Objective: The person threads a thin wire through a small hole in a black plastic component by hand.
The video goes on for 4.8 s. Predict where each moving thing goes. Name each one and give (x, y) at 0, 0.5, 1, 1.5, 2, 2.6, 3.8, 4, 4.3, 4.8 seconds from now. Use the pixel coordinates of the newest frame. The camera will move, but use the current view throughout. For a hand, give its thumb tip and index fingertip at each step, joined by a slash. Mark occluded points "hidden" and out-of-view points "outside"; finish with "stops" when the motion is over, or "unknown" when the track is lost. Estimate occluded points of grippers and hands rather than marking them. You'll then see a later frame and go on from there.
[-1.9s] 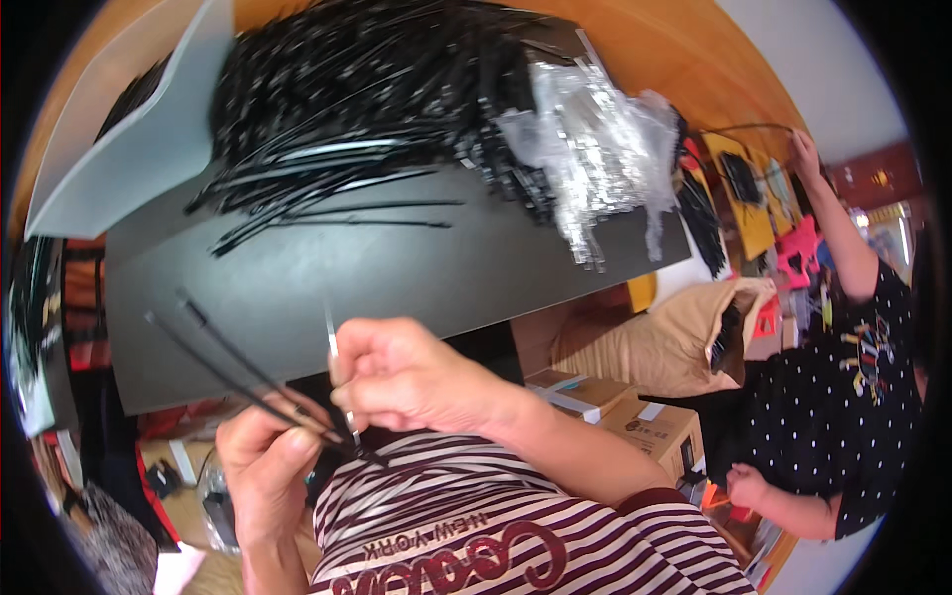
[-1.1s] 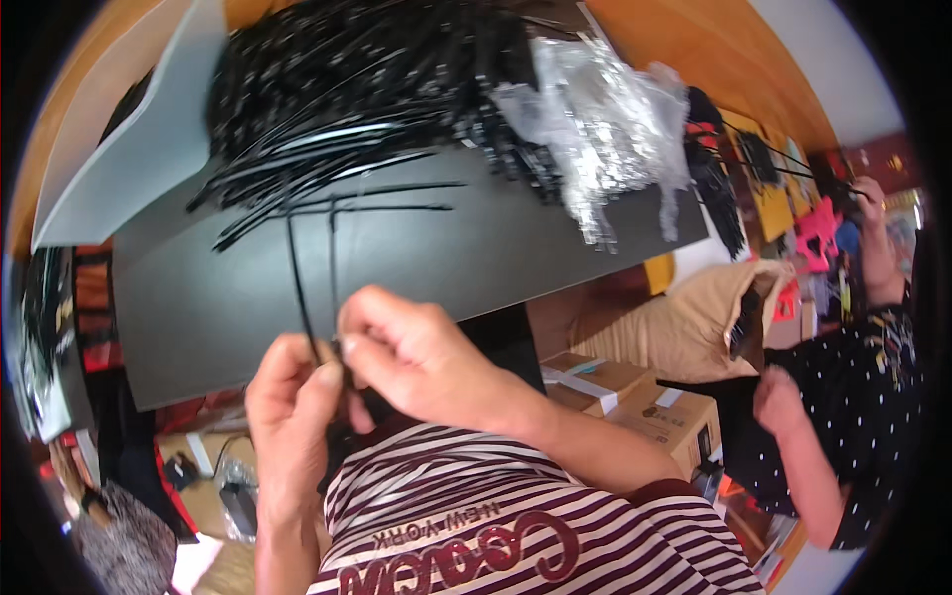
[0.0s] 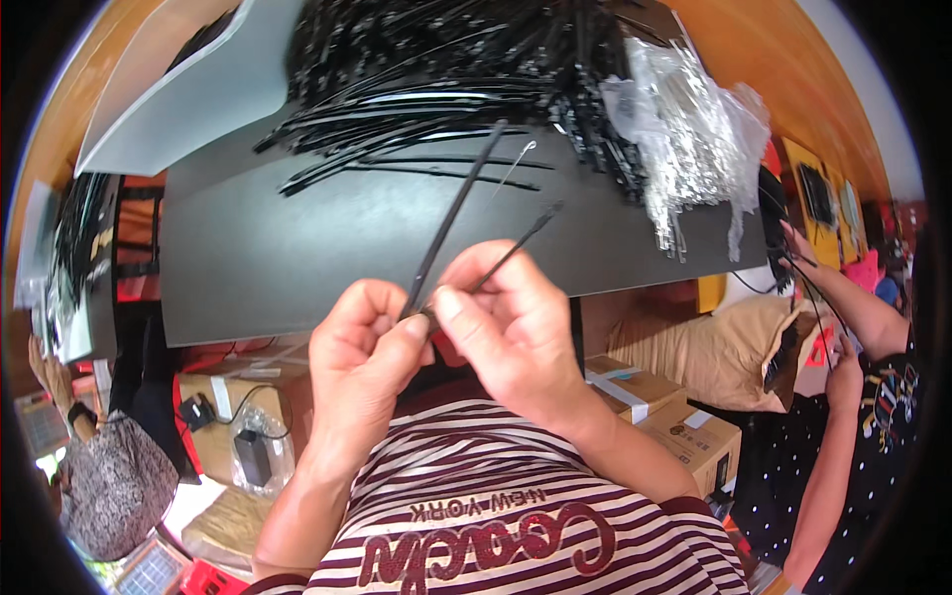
black hinged umbrella rib: (418, 286) (386, 294) (399, 301) (428, 285) (429, 284) (425, 284) (229, 250) stops
thin silver wire: (488, 205) (480, 232) (483, 238) (497, 238) (492, 241) (498, 246) hidden hidden hidden hidden
left hand: (421, 316)/(413, 315) (406, 319)/(409, 336) (419, 330)/(413, 332) (426, 328)/(420, 332) (431, 326)/(423, 328) (419, 323)/(423, 328) (223, 291)/(177, 251) (666, 372)/(666, 258) (293, 250)/(468, 99) (231, 334)/(277, 196)
right hand: (445, 301)/(450, 291) (436, 299)/(438, 296) (443, 297)/(429, 281) (448, 287)/(441, 281) (453, 283)/(475, 315) (444, 295)/(458, 305) (562, 144)/(513, 164) (514, 104)/(456, 114) (507, 108)/(461, 124) (527, 94)/(516, 107)

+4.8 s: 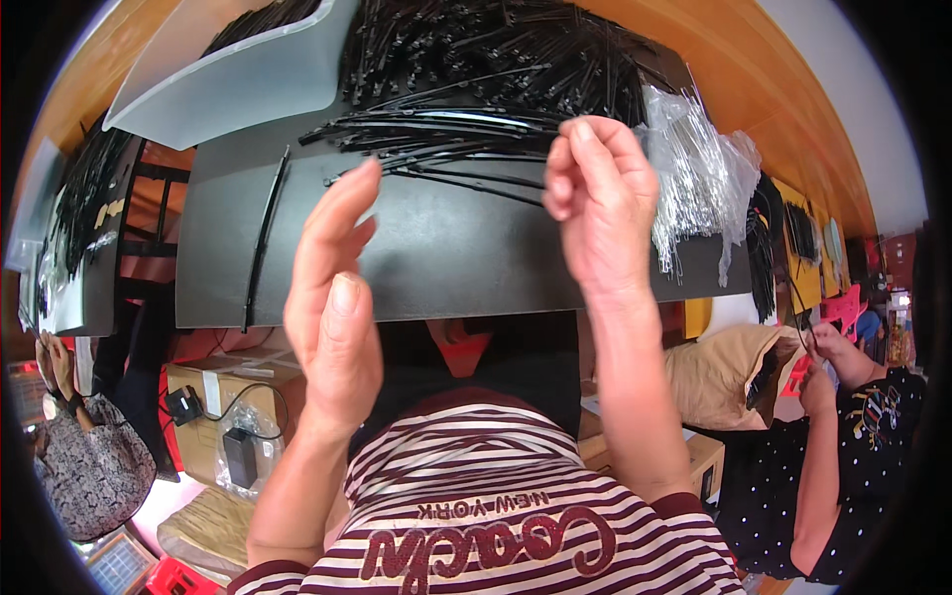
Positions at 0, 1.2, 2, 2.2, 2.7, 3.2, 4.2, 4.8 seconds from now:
black hinged umbrella rib: (464, 183) (432, 253) (509, 294) (511, 298) (510, 306) (493, 292) (466, 286) (450, 279)
thin silver wire: hidden hidden hidden hidden (695, 250) (707, 267) (535, 238) (518, 256)
left hand: (322, 294)/(366, 177) (429, 268)/(422, 273) (499, 308)/(499, 332) (499, 310)/(499, 332) (496, 317)/(496, 340) (487, 308)/(482, 323) (475, 304)/(475, 310) (462, 294)/(463, 308)
right hand: (578, 127)/(567, 137) (522, 304)/(536, 299) (683, 255)/(686, 262) (684, 253)/(682, 259) (715, 279)/(712, 279) (724, 291)/(725, 296) (526, 264)/(517, 277) (513, 289)/(505, 293)

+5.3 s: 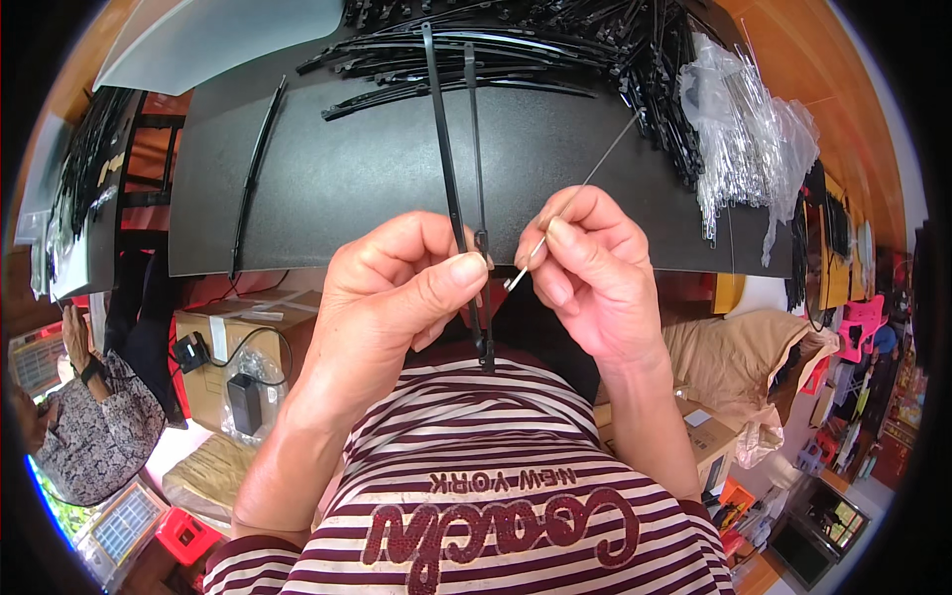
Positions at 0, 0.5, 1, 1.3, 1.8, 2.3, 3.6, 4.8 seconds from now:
black hinged umbrella rib: (457, 220) (437, 213) (428, 218) (415, 222) (406, 219) (453, 221) (497, 199) (426, 186)
thin silver wire: (573, 198) (546, 215) (522, 221) (513, 220) (520, 216) (524, 197) (589, 153) hidden
left hand: (476, 259)/(474, 258) (461, 247)/(463, 250) (460, 273)/(464, 264) (447, 279)/(455, 265) (431, 275)/(446, 264) (474, 253)/(482, 260) (502, 247)/(494, 234) (407, 235)/(419, 206)
right hand: (563, 227)/(553, 231) (536, 267)/(525, 265) (515, 266)/(516, 273) (510, 262)/(511, 269) (516, 257)/(507, 258) (495, 250)/(494, 256) (555, 195)/(544, 190) (535, 202)/(544, 180)

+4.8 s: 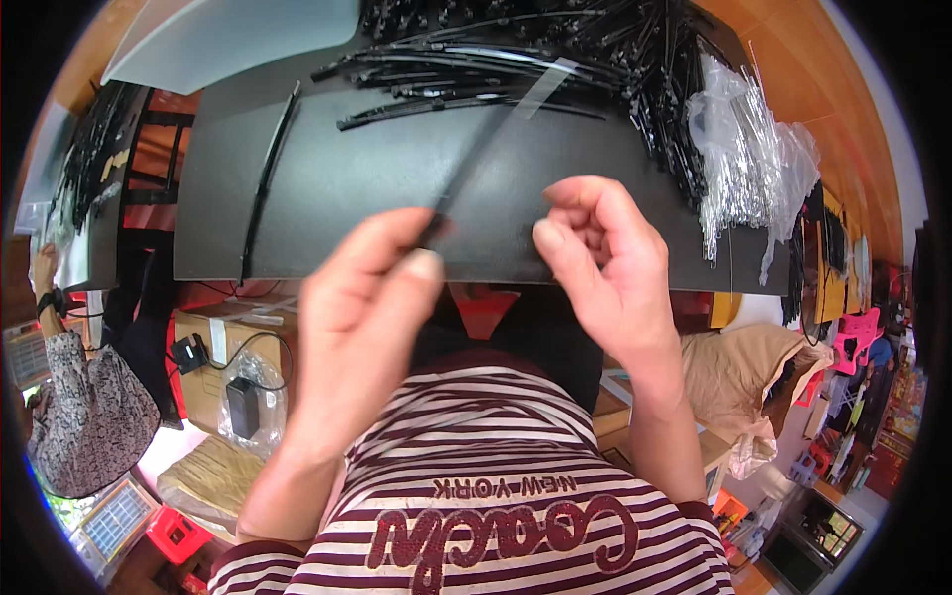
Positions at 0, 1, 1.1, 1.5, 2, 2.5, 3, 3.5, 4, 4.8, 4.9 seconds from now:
black hinged umbrella rib: (443, 205) (249, 181) stops
black hinged umbrella rib: hidden (439, 172) (444, 170) (345, 240) (500, 261) (501, 260) (499, 262) (469, 248) (504, 260) (483, 253) (477, 254)
thin silver wire: hidden hidden hidden hidden (739, 254) (739, 254) (740, 257) (752, 296) (628, 236) (561, 248) (563, 248)
black hinged umbrella rib: hidden (487, 136) (491, 136) (509, 117) (519, 112) stops
left hand: (425, 254)/(435, 225) (395, 196)/(382, 163) (397, 194)/(385, 168) (325, 278)/(318, 260) (507, 321)/(503, 333) (515, 290)/(508, 303) (521, 294)/(508, 290) (483, 269)/(481, 277) (526, 287)/(516, 295) (504, 283)/(506, 302) (502, 289)/(510, 298)
right hand: (547, 224)/(557, 203) (503, 168)/(508, 157) (502, 166)/(511, 156) (536, 145)/(551, 128) (503, 240)/(515, 284) (757, 263)/(753, 269) (750, 287)/(749, 292) (767, 351)/(772, 348) (600, 274)/(598, 281) (553, 289)/(556, 281) (552, 291)/(553, 281)

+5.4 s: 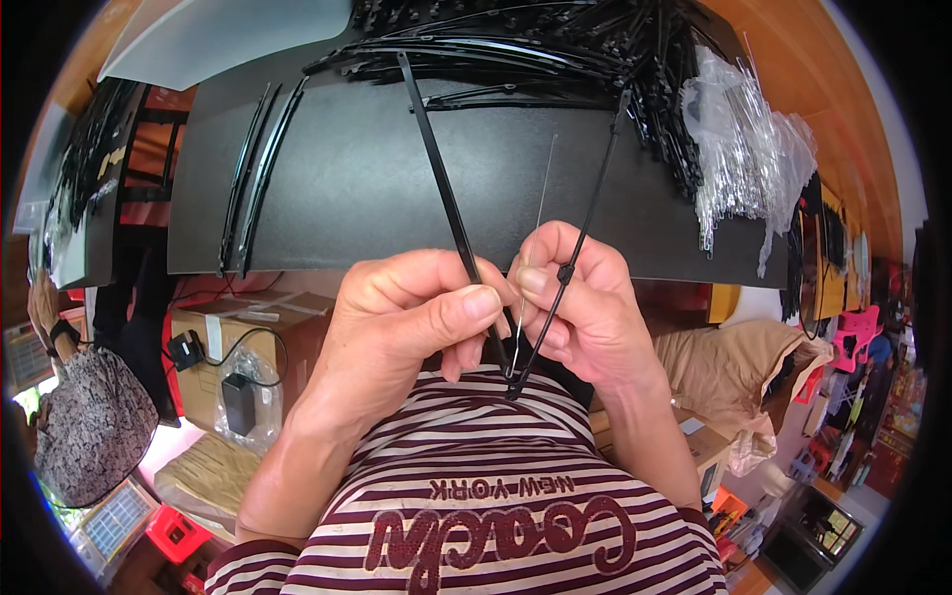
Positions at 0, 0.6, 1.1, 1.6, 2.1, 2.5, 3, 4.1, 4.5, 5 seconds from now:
black hinged umbrella rib: (461, 241) (434, 231) (443, 231) (441, 241) (452, 237) (455, 230) (451, 231) (493, 223) (503, 229) (496, 232)
thin silver wire: (535, 238) (543, 228) (533, 242) (528, 240) (503, 190) (516, 175) (550, 182) (566, 184) (570, 193) (566, 208)
left hand: (489, 287)/(501, 292) (475, 294)/(484, 299) (467, 283)/(475, 313) (458, 271)/(471, 296) (470, 274)/(468, 291) (475, 262)/(483, 258) (477, 259)/(472, 254) (492, 281)/(481, 263) (495, 284)/(482, 269) (494, 282)/(481, 273)
right hand: (532, 271)/(533, 267) (528, 269)/(537, 272) (523, 265)/(532, 277) (519, 254)/(527, 266) (487, 250)/(484, 250) (522, 229)/(520, 236) (529, 221)/(526, 238) (542, 220)/(533, 238) (535, 223)/(533, 242) (540, 228)/(534, 245)

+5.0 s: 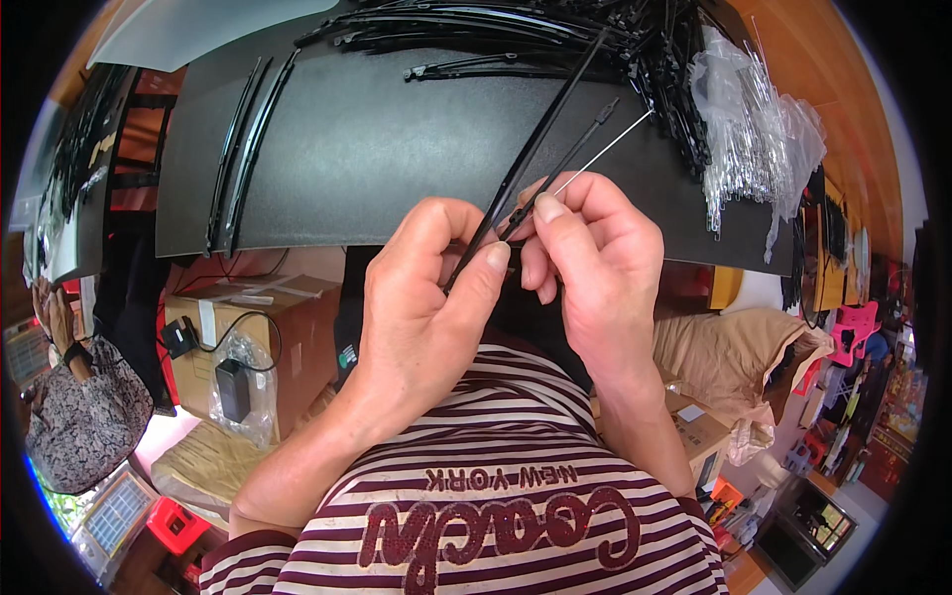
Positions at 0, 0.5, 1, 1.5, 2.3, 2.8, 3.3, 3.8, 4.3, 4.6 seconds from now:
black hinged umbrella rib: (497, 204) (490, 207) (501, 208) (498, 206) (212, 150) (219, 146) stops
black hinged umbrella rib: (509, 73) (509, 73) (509, 73) (509, 73) (509, 73) (516, 117) (471, 168) (522, 231) (476, 290) (447, 278)
black hinged umbrella rib: hidden hidden hidden hidden hidden (531, 112) (610, 130) stops
left hand: (495, 257)/(481, 248) (486, 246)/(482, 250) (496, 245)/(495, 257) (492, 254)/(487, 268) (221, 192)/(202, 174) (323, 188)/(314, 153) (436, 199)/(413, 185) (482, 257)/(474, 237) (423, 328)/(415, 301) (398, 318)/(392, 306)
right hand: (545, 200)/(538, 218) (546, 197)/(530, 217) (542, 209)/(539, 231) (540, 213)/(533, 232) (520, 137)/(524, 131) (512, 152)/(505, 129) (540, 249)/(541, 232) (564, 232)/(529, 247) (648, 237)/(619, 232) (677, 194)/(648, 198)

